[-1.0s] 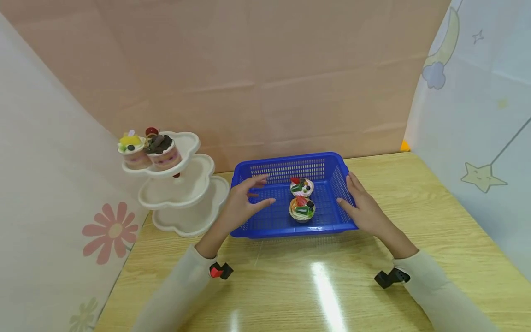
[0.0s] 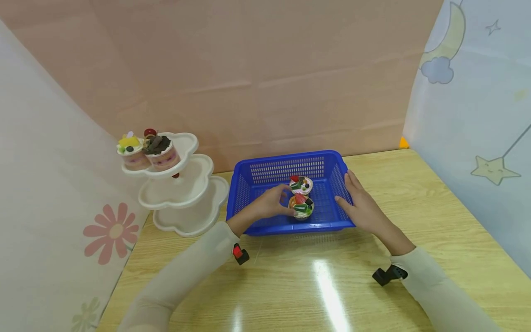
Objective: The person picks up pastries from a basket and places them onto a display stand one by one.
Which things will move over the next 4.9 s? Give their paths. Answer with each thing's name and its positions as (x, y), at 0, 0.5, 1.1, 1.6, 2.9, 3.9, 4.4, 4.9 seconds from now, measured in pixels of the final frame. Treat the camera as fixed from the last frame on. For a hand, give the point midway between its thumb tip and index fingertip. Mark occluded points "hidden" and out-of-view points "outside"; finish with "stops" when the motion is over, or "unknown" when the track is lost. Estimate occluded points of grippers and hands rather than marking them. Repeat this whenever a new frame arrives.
cream fruit tart with green leaves: (301, 207) (302, 207) (303, 207) (303, 208) (303, 207) (293, 198) (278, 188) (260, 186)
left hand: (299, 202) (305, 209) (307, 210) (307, 212) (308, 212) (300, 203) (284, 191) (265, 187)

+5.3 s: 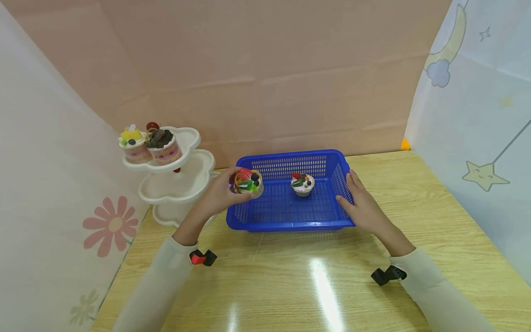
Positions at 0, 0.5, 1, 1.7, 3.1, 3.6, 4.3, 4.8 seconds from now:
cream fruit tart with green leaves: (246, 183) (224, 185) (201, 188) (172, 189) (148, 183) stops
left hand: (251, 184) (228, 186) (205, 189) (176, 190) (150, 183) (151, 181) (142, 183) (138, 186)

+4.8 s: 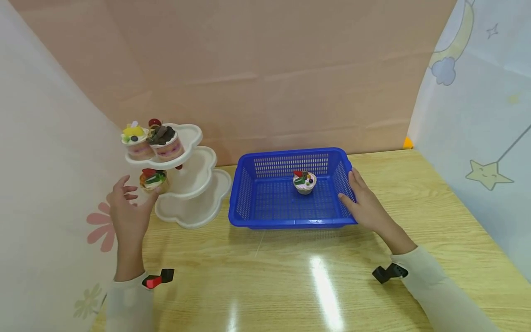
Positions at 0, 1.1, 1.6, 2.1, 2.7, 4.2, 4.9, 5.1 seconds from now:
left hand: (141, 183) (238, 179) (271, 178) (285, 172) (298, 164) (306, 182) stops

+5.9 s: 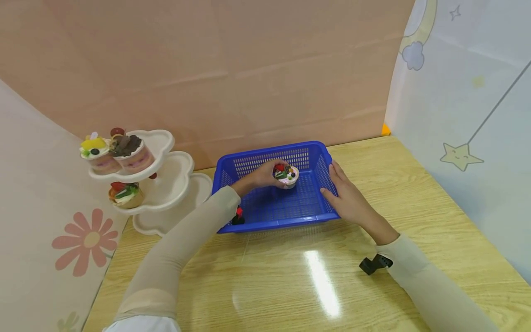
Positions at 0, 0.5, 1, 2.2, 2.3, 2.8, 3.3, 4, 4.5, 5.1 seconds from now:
pink frosted fruit tart: (285, 175) (282, 164) (263, 148) (210, 161) (204, 165) (182, 177) (169, 184) (162, 185) stops
left hand: (292, 178) (289, 166) (271, 149) (216, 161) (211, 163) (188, 175) (176, 184) (165, 184) stops

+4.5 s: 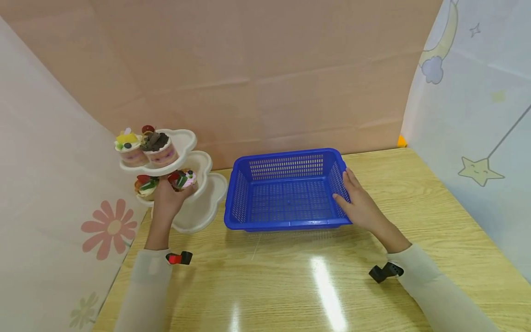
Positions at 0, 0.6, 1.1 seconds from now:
left hand: (184, 178) (184, 178) (176, 186)

